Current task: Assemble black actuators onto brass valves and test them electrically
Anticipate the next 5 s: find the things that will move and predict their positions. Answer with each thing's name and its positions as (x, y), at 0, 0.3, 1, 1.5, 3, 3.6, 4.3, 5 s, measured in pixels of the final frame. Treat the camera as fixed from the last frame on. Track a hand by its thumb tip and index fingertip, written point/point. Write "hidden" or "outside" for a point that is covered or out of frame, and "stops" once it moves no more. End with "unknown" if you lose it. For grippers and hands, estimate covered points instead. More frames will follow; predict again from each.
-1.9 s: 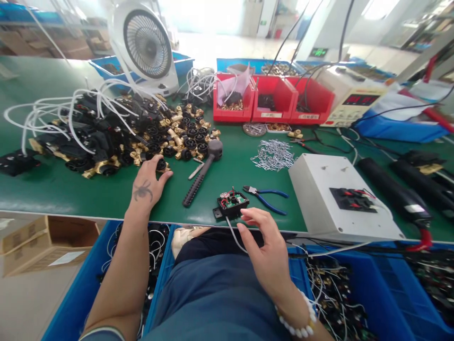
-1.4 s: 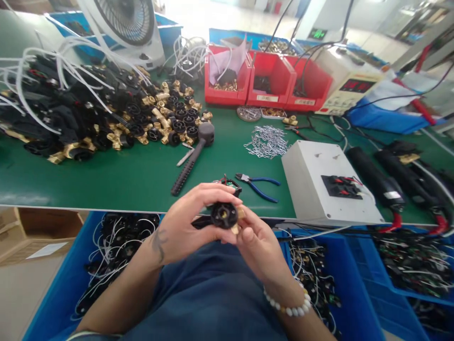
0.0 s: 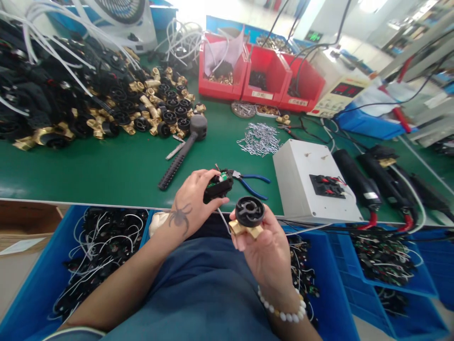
black actuator with white cable: (219, 187) (217, 180) (224, 182) (235, 177) (219, 172) (221, 174) (219, 178) (217, 181)
brass valve with black collar: (248, 218) (227, 216) (224, 220) (235, 208) (225, 190) (224, 195) stops
silver cotter pin: hidden hidden hidden hidden (249, 153) (233, 178) (221, 182) (217, 182)
left hand: (224, 195)/(219, 174) (206, 170)/(215, 166) (222, 191)/(230, 155) (236, 217)/(227, 164) (225, 197)/(213, 166) (226, 202)/(215, 165) (228, 205)/(218, 164) (230, 207)/(219, 165)
right hand: (260, 227)/(246, 210) (234, 226)/(224, 203) (226, 223)/(223, 202) (245, 203)/(234, 189) (250, 151)/(251, 151) (237, 168)/(238, 173) (230, 176)/(222, 183) (224, 175)/(218, 185)

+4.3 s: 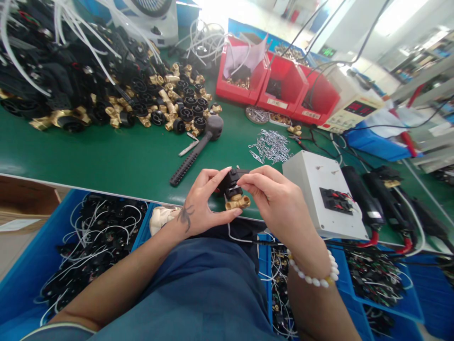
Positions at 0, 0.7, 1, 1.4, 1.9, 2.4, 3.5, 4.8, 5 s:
brass valve with black collar: (237, 201) (237, 202) (237, 203) (236, 203) (237, 211) (227, 232) (241, 198) stops
silver cotter pin: (236, 186) (233, 186) (234, 186) (233, 188) (232, 183) (221, 193) (241, 182) stops
dark grey mallet: (199, 147) (199, 147) (199, 147) (199, 147) (199, 147) (199, 141) (296, 183) (282, 189) (396, 170)
left hand: (239, 209)/(233, 167) (241, 212)/(235, 168) (240, 212)/(235, 168) (240, 212)/(236, 168) (240, 230)/(231, 165) (228, 269)/(220, 165) (242, 204)/(239, 167) stops
right hand: (247, 181)/(236, 187) (241, 179)/(233, 188) (243, 180)/(237, 188) (244, 181)/(233, 189) (272, 161)/(265, 147) (175, 158)/(177, 151) (294, 207)/(294, 209) (289, 209)/(304, 234) (376, 192)/(332, 214)

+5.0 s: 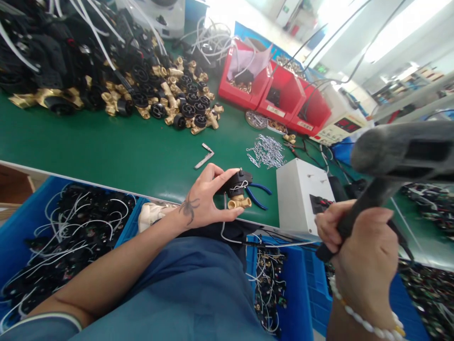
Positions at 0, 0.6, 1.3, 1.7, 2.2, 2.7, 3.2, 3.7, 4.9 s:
dark grey mallet: (379, 185) (290, 195) (274, 200) (289, 196) (311, 173) (257, 174) (345, 167) (341, 189) (267, 196)
left hand: (238, 208)/(241, 171) (238, 207)/(240, 171) (240, 206)/(241, 170) (240, 206)/(243, 171) (241, 207)/(244, 170) (240, 211)/(244, 181) (239, 206)/(233, 188) (239, 206)/(233, 190) (240, 205)/(243, 171)
right hand: (363, 203)/(322, 221) (291, 212)/(297, 238) (276, 217)/(293, 241) (285, 213)/(296, 235) (271, 197)/(272, 200) (244, 189)/(247, 195) (317, 190)/(302, 190) (328, 203)/(308, 227) (281, 210)/(295, 240)

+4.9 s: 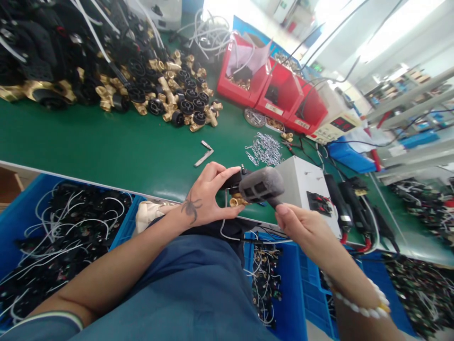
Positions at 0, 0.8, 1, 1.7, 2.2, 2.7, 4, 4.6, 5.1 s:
dark grey mallet: (270, 194) (289, 190) (340, 187) (335, 185) (270, 193) (342, 184) (263, 191) (312, 183) (261, 191)
right hand: (283, 208)/(296, 236) (294, 198)/(294, 228) (327, 197)/(305, 226) (322, 193)/(299, 223) (281, 200)/(288, 231) (333, 188)/(306, 222) (275, 198)/(284, 230) (305, 184)/(294, 221) (270, 199)/(283, 228)

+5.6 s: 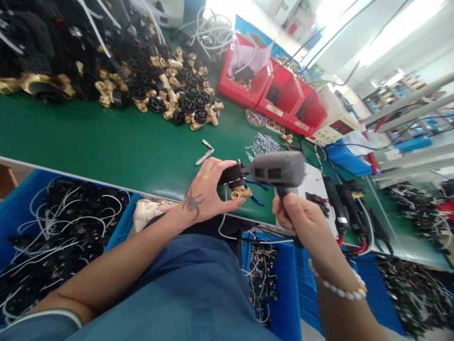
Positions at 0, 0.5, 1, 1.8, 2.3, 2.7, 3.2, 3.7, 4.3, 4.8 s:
black actuator with white cable: (235, 174) (239, 173) (239, 175) (239, 173) (241, 173) (238, 170) (238, 173) (239, 171) (220, 175) (245, 184)
brass valve with black collar: (240, 192) (242, 192) (242, 196) (242, 193) (243, 192) (237, 193) (242, 192) (243, 191) (229, 207) (249, 220)
silver cotter pin: (239, 180) (239, 181) (240, 184) (240, 183) hidden hidden hidden (240, 180) (223, 187) (244, 202)
dark grey mallet: (282, 186) (278, 190) (281, 191) (303, 186) (286, 184) (260, 191) (277, 185) (296, 181) (215, 136) (206, 151)
left hand: (240, 196)/(238, 165) (241, 197)/(230, 184) (241, 198)/(232, 186) (242, 196)/(230, 185) (243, 195)/(230, 185) (241, 195)/(230, 185) (241, 194)/(229, 184) (240, 195)/(229, 184) (226, 213)/(204, 188) (258, 229)/(251, 200)
right hand: (278, 193)/(273, 214) (274, 202)/(268, 201) (282, 196)/(284, 223) (301, 185)/(289, 213) (289, 186)/(283, 216) (275, 194)/(279, 220) (277, 188)/(278, 216) (286, 182)/(278, 211) (228, 133)/(212, 129) (264, 191)/(244, 163)

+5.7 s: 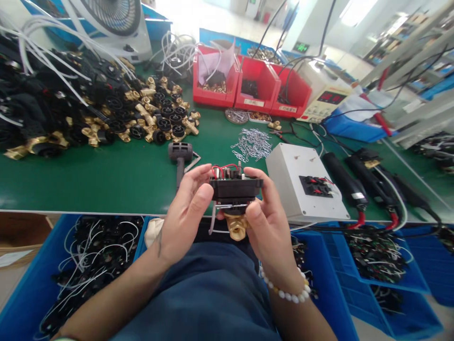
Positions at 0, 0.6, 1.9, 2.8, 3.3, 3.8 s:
black actuator with white cable: (235, 186) (240, 186) (236, 190) (236, 198) (238, 200) (237, 193)
brass valve with black collar: (236, 225) (243, 217) (245, 222) (233, 240) (238, 243) (241, 231)
silver cotter pin: (234, 206) (239, 201) (238, 206) (230, 218) (234, 221) (236, 211)
dark grey mallet: (180, 166) (155, 162) (143, 166) stops
left hand: (207, 186)/(214, 168) (148, 180)/(154, 174) (230, 181)/(233, 181) (221, 183)/(237, 185) (221, 186)/(238, 187) (217, 181)/(234, 181)
right hand: (246, 199)/(245, 171) (252, 188)/(248, 170) (248, 179)/(243, 172) (298, 146)/(293, 151) stops

